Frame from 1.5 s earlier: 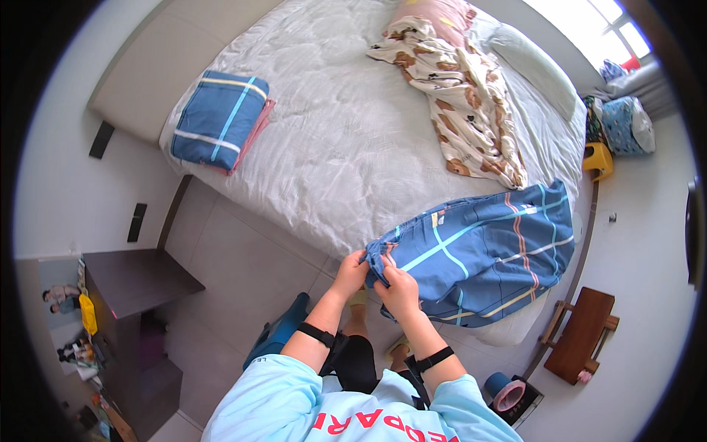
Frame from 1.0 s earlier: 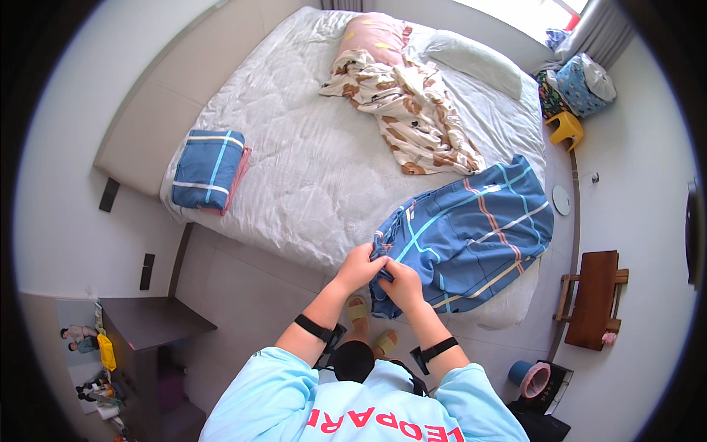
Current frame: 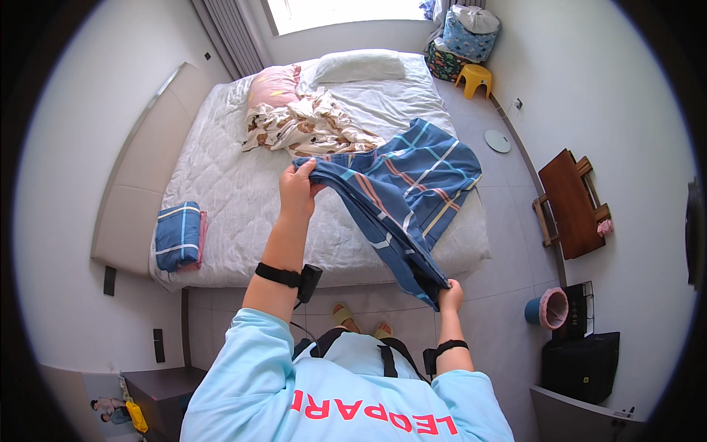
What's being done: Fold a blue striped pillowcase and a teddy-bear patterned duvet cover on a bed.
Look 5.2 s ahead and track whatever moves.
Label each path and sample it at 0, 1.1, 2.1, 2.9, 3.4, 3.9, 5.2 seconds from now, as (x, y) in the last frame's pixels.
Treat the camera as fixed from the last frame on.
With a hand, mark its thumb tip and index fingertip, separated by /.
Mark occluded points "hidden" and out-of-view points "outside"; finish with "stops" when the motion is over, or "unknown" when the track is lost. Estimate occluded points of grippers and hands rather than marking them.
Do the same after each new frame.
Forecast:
blue striped pillowcase: (403, 199) (372, 181) (319, 207) (319, 207) (315, 211) (317, 208) (342, 224)
left hand: (312, 158)/(317, 156) (244, 105)/(246, 101) (231, 209)/(235, 210) (309, 272)/(307, 271) (241, 260)/(247, 266) (225, 255)/(233, 258) (260, 218)/(262, 221)
right hand: (446, 284)/(447, 280) (422, 297)/(424, 297) (329, 245)/(331, 243) (429, 240)/(423, 246) (439, 228)/(433, 232) (454, 225)/(453, 228) (409, 210)/(410, 212)

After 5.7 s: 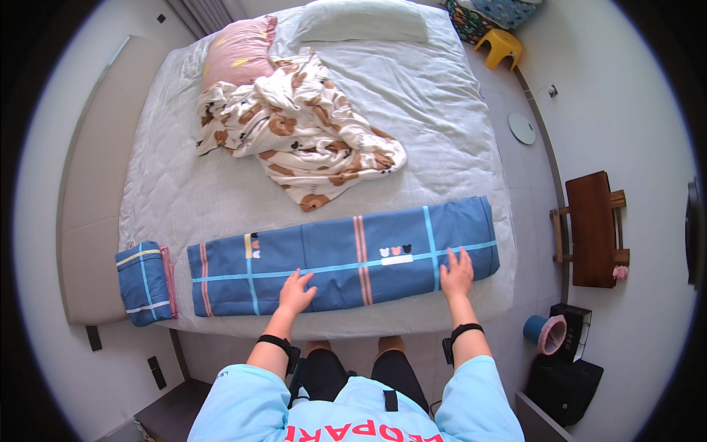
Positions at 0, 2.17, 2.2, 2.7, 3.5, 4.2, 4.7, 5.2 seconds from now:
left hand: (313, 286)/(310, 270) (388, 292)/(386, 295) (391, 294)/(389, 296) (513, 325)/(510, 328) (599, 304)/(598, 306) (597, 315)/(595, 317) (597, 322)/(596, 323) (540, 338)/(541, 337)
right hand: (445, 264)/(451, 247) (448, 333)/(444, 330) (449, 333)/(445, 330) (512, 335)/(508, 331) (579, 354)/(577, 354) (572, 348)/(570, 348) (571, 354)/(570, 353) (565, 328)/(563, 324)

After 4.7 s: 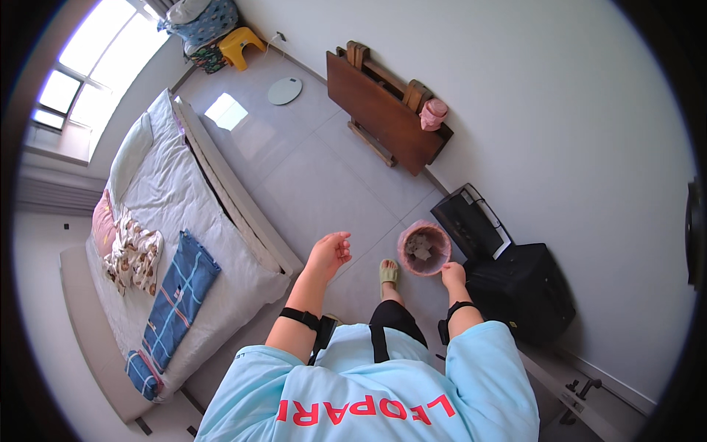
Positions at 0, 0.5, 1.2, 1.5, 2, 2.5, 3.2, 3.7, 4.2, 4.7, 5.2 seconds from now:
blue striped pillowcase: (180, 298) (180, 298) (180, 298) (185, 305) (162, 322) (152, 335) (160, 336) (169, 335) (161, 341) (148, 343) (146, 344)
left hand: (342, 233)/(348, 234) (220, 307)/(223, 306) (187, 355)/(188, 353) (172, 343)/(174, 341) (158, 331)/(161, 327) (145, 354)/(142, 352) (141, 351)/(143, 349) (164, 367)/(165, 366) (152, 352)/(150, 350) (147, 346)/(146, 343) (149, 345)/(153, 347)
right hand: (444, 264)/(445, 263) (365, 252)/(363, 248) (221, 267)/(229, 265) (231, 256)/(241, 259) (153, 282)/(155, 277) (138, 365)/(134, 359) (190, 325)/(195, 319) (173, 330)/(176, 327) (147, 335)/(147, 330) (147, 341)/(146, 339) (145, 348)/(143, 347)

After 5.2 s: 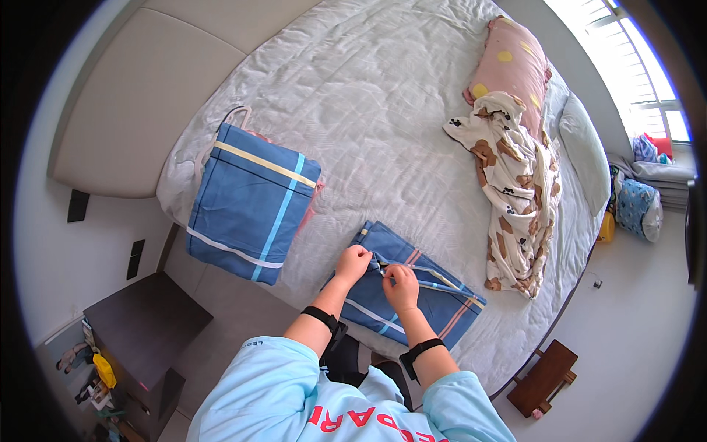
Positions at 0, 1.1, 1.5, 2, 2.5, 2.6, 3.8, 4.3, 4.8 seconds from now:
blue striped pillowcase: (409, 290) (404, 286) (401, 286) (405, 289) (409, 288) (407, 288) (416, 299) (410, 308) (398, 294)
left hand: (372, 246)/(366, 255) (366, 253)/(363, 247) (365, 262)/(364, 254) (373, 278)/(380, 277) (381, 279)/(400, 265) (369, 257)/(375, 238) (416, 356)/(432, 329) (448, 288)/(451, 264) (386, 330)/(388, 318)
right hand: (388, 274)/(390, 272) (394, 241)/(395, 252) (386, 240)/(383, 255) (381, 259)/(378, 259) (437, 281)/(455, 272) (431, 298)/(444, 285) (453, 342)/(447, 332) (451, 360)/(448, 347) (426, 336)/(426, 324)

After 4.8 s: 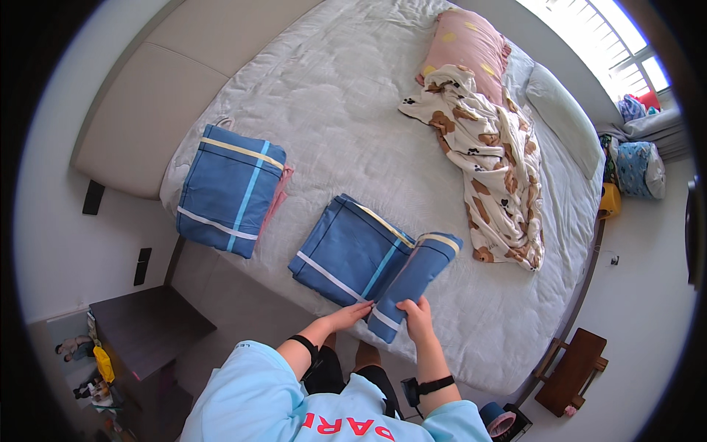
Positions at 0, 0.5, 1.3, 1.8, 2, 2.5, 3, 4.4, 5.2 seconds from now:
blue striped pillowcase: (373, 265) (355, 251) (361, 255) (290, 200) (233, 154) (212, 179) (231, 184) stops
left hand: (369, 309)/(373, 300) (301, 255)/(286, 249) (329, 263)/(330, 265) (239, 208)/(243, 200) (182, 187)/(189, 181) (208, 213)/(204, 166) unknown
right hand: (402, 302)/(401, 290) (352, 285)/(362, 262) (395, 281)/(386, 283) (346, 222)/(342, 215) (273, 201)/(284, 188) (226, 212)/(230, 169) (232, 215)/(242, 174) (312, 279)/(321, 268) (454, 267)/(456, 265)

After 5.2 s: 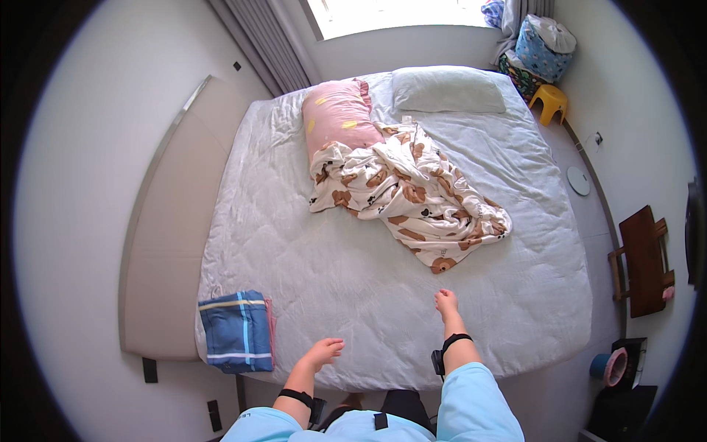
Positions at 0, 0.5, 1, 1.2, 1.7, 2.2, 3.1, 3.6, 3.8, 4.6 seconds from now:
teddy-bear patterned duvet cover: (409, 193) (414, 191) (405, 198) (394, 215) (376, 260) (403, 293) (434, 322) (453, 305) (445, 324) (433, 311)
left hand: (344, 347)/(341, 339) (346, 309)/(352, 310) (365, 314)/(378, 318) (372, 298)/(390, 301) (326, 411)/(337, 399) (302, 358)/(307, 353) (460, 408)/(467, 397) outside (412, 411)/(419, 396) (457, 410)/(456, 408)
right hand: (433, 292)/(438, 288) (442, 247)/(443, 252) (399, 312)/(400, 316) (376, 390)/(377, 390) (418, 281)/(406, 278) (494, 334)/(499, 318) (465, 430)/(452, 423) (479, 346)/(477, 340) (519, 357)/(516, 342) (481, 343)/(476, 339)

